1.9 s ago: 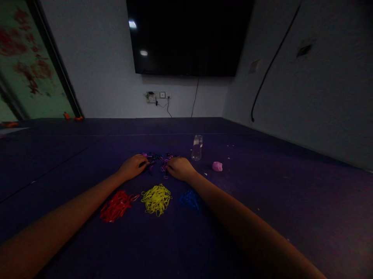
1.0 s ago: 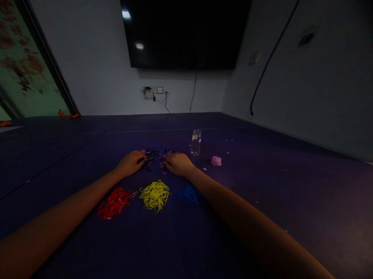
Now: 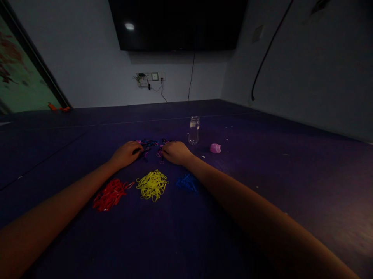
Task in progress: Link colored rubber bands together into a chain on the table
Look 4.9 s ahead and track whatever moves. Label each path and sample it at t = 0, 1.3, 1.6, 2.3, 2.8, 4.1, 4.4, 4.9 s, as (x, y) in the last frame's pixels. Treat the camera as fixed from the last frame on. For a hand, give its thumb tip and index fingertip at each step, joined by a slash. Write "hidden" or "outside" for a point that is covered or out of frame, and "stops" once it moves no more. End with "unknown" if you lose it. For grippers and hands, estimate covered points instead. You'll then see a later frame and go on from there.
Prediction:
left hand: (141, 151)/(144, 152) (142, 152)/(143, 151) (141, 151)/(143, 152) (141, 152)/(143, 153) (141, 152)/(143, 153) (142, 152)/(136, 158) stops

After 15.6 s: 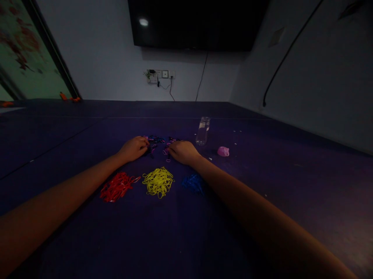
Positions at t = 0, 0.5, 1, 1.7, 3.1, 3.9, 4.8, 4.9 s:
right hand: (169, 150)/(171, 151) (169, 150)/(171, 151) (168, 150)/(170, 151) (169, 151)/(171, 152) (162, 157)/(170, 157) (165, 154)/(168, 155) stops

